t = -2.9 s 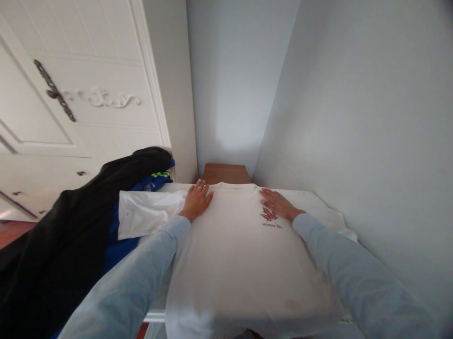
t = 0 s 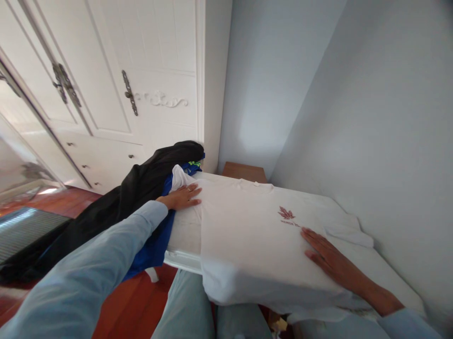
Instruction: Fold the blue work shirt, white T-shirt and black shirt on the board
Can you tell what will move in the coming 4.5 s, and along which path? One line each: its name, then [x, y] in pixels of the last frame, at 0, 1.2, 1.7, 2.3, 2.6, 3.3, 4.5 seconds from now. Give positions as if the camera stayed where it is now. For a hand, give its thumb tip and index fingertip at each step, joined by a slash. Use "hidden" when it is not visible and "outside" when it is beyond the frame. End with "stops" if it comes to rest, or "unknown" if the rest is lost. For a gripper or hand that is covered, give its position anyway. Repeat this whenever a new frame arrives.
white T-shirt with red leaf logo: [260, 243] [259, 254] [260, 251] [260, 256] [255, 247] [254, 254] [250, 249]
left hand: [199, 201]/[202, 190] [203, 280]/[208, 286] [209, 285]/[210, 276] [195, 278]/[201, 270] unknown
right hand: [306, 253]/[299, 234] [328, 283]/[326, 266] [287, 234]/[283, 223] [287, 236]/[284, 229] [287, 235]/[284, 228] [289, 242]/[285, 231] [320, 327]/[311, 313]

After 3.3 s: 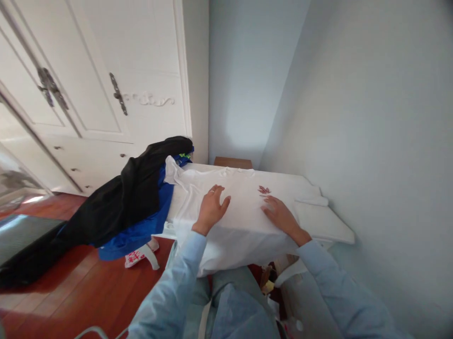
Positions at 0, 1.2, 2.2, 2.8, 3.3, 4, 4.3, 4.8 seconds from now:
right hand: [264, 208]/[262, 201] [285, 261]/[281, 256] [269, 263]/[270, 255] [288, 279]/[286, 283] [291, 277]/[288, 277] [275, 218]/[276, 218] [260, 185]/[259, 182] [260, 180]/[260, 176]

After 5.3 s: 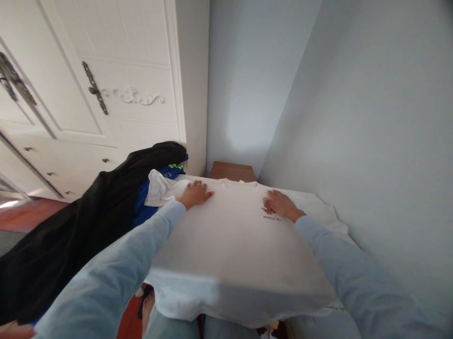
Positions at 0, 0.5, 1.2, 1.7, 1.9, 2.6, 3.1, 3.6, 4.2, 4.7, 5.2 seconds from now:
left hand: [213, 192]/[207, 185] [229, 209]/[225, 196] [226, 204]/[223, 196] [225, 191]/[225, 192] [226, 191]/[225, 191] [222, 186]/[222, 190] [223, 184]/[224, 187] [221, 182]/[223, 186] [221, 181]/[221, 184] [221, 180]/[220, 175] [204, 191]/[205, 183]
right hand: [265, 199]/[264, 192] [235, 189]/[234, 186] [244, 198]/[239, 192] [251, 195]/[245, 195] [249, 195]/[247, 197] [252, 195]/[248, 197] [248, 190]/[246, 191] [250, 196]/[249, 197] [252, 185]/[250, 187] [251, 185]/[249, 185] [282, 198]/[281, 194]

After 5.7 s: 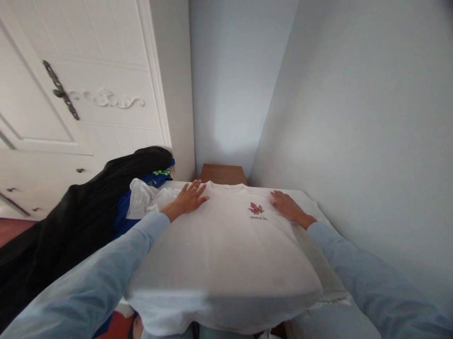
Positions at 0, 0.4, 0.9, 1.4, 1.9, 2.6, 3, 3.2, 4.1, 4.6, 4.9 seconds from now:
white T-shirt with red leaf logo: [225, 249] [225, 250] [223, 251] [220, 249] [223, 250] [227, 254] [224, 256] [227, 258] [226, 256] [228, 254] [231, 257]
left hand: [207, 198]/[206, 186] [217, 214]/[218, 201] [218, 216]/[219, 202] [219, 216]/[219, 202] [219, 215]/[218, 201] [217, 218]/[216, 210] [220, 249]/[220, 240] [203, 241]/[204, 231] [188, 233]/[184, 222] [188, 232]/[184, 222] [189, 226]/[187, 222]
right hand: [272, 202]/[270, 194] [274, 196]/[272, 199] [237, 195]/[234, 194] [257, 212]/[253, 205] [269, 222]/[269, 214] [271, 226]/[271, 216] [272, 227]/[271, 216] [272, 227]/[271, 217] [272, 225]/[270, 216] [273, 224]/[269, 217] [280, 221]/[274, 217]

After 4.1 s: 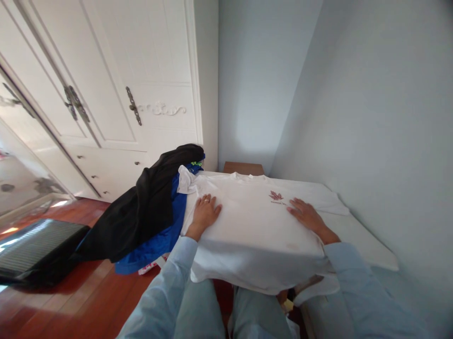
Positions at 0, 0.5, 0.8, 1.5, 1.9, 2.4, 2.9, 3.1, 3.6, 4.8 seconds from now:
left hand: [219, 206]/[215, 199] [219, 205]/[215, 199] [220, 200]/[218, 199] [257, 200]/[256, 195] stops
right hand: [290, 209]/[288, 203] [290, 208]/[287, 203] [296, 203]/[291, 201] [318, 207]/[314, 201] [328, 197]/[332, 201] [326, 195]/[333, 197] [329, 194]/[330, 196] [332, 196]/[332, 199] [330, 196]/[335, 200] [327, 194]/[329, 194]

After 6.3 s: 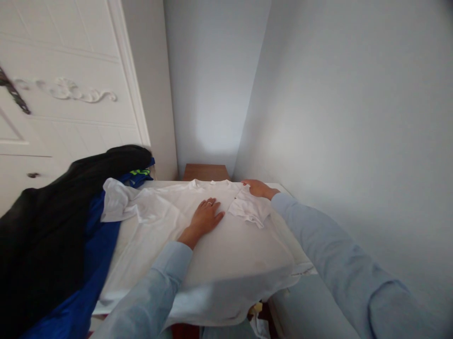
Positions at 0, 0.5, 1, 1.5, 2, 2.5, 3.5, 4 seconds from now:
right hand: [251, 190]/[239, 184] [249, 188]/[241, 187] [254, 183]/[248, 185] [252, 194]/[246, 190] [245, 218]/[240, 202] [256, 219]/[249, 209] [238, 196]/[234, 196] [249, 193]/[244, 188]

